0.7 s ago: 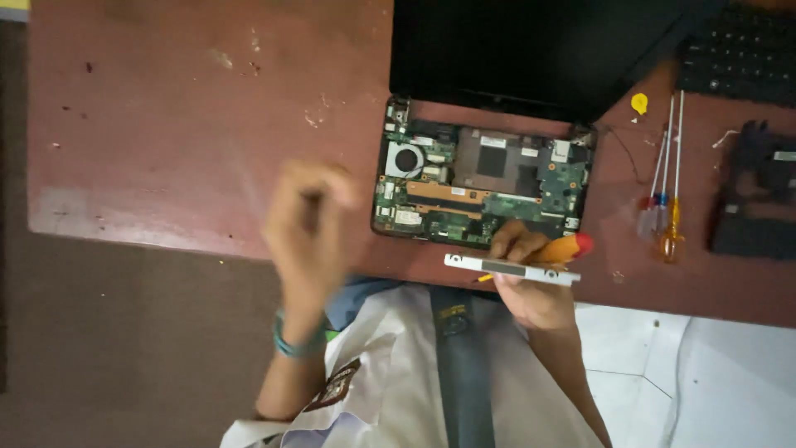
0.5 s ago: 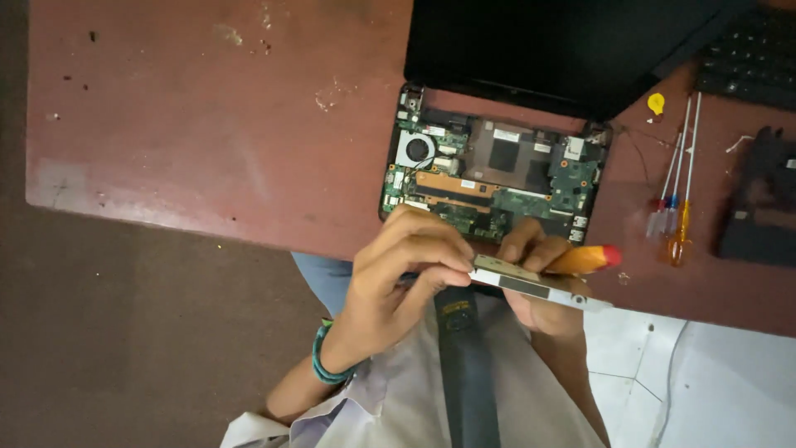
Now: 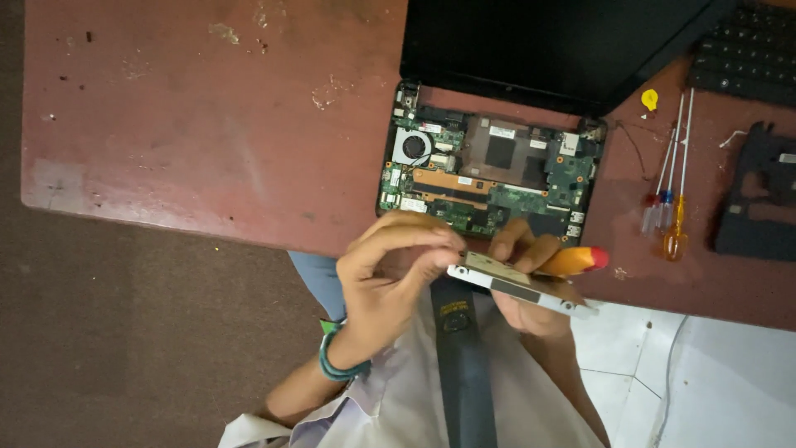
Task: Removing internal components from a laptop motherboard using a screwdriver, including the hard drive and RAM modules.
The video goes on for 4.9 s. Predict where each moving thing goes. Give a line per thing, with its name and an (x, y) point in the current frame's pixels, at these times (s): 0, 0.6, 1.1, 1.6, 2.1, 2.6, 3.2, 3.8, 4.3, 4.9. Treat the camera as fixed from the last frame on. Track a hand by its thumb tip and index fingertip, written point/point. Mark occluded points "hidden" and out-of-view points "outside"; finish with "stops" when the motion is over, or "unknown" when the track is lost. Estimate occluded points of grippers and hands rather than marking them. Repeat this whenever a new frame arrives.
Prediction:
orange screwdriver with red cap: (557, 263) (490, 271) (575, 241) (617, 252) (634, 279) (632, 295) (631, 240) (569, 252) (580, 245) (601, 240)
hard drive in metal caddy: (520, 289) (438, 263) (414, 280) (420, 310) (431, 312) (430, 308) (437, 294) (435, 342) (430, 339) (510, 259)
tiny black screw: hidden hidden hidden hidden (491, 241) (494, 241) (516, 235) (503, 283) (520, 273) (502, 252)
left hand: (461, 253)/(451, 239) (393, 169)/(378, 180) (419, 184)/(420, 176) (456, 226)/(466, 219) (484, 249)/(476, 228) (487, 246)/(487, 239) (471, 223)/(475, 211) (409, 288)/(457, 284) (416, 313)/(434, 282) (484, 263)/(494, 248)
right hand: (508, 293)/(526, 271) (424, 306)/(448, 249) (587, 249)/(534, 245) (638, 259)/(590, 242) (641, 291)/(606, 260) (617, 301)/(592, 272) (663, 243)/(620, 229) (561, 262)/(568, 242) (579, 249)/(581, 232) (588, 244)/(597, 230)

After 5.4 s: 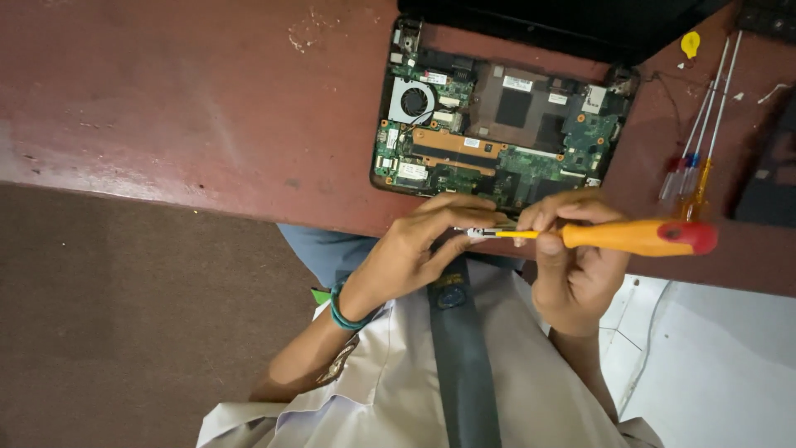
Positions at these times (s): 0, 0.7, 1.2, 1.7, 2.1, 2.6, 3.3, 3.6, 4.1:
orange screwdriver with red cap: (585, 236) (548, 265) (511, 274) (529, 289) (521, 289) stops
hard drive in metal caddy: (504, 231) (495, 235) (479, 240) (490, 246) (508, 247) (494, 243) (494, 245) (490, 244) (476, 240)
right hand: (549, 228)/(564, 210) (492, 249)/(522, 222) (543, 311)/(548, 272) (596, 334)/(577, 305) (577, 328)/(562, 306) (538, 320)/(561, 322) (510, 316)/(558, 321) (508, 314)/(542, 315) (539, 310)/(560, 319)

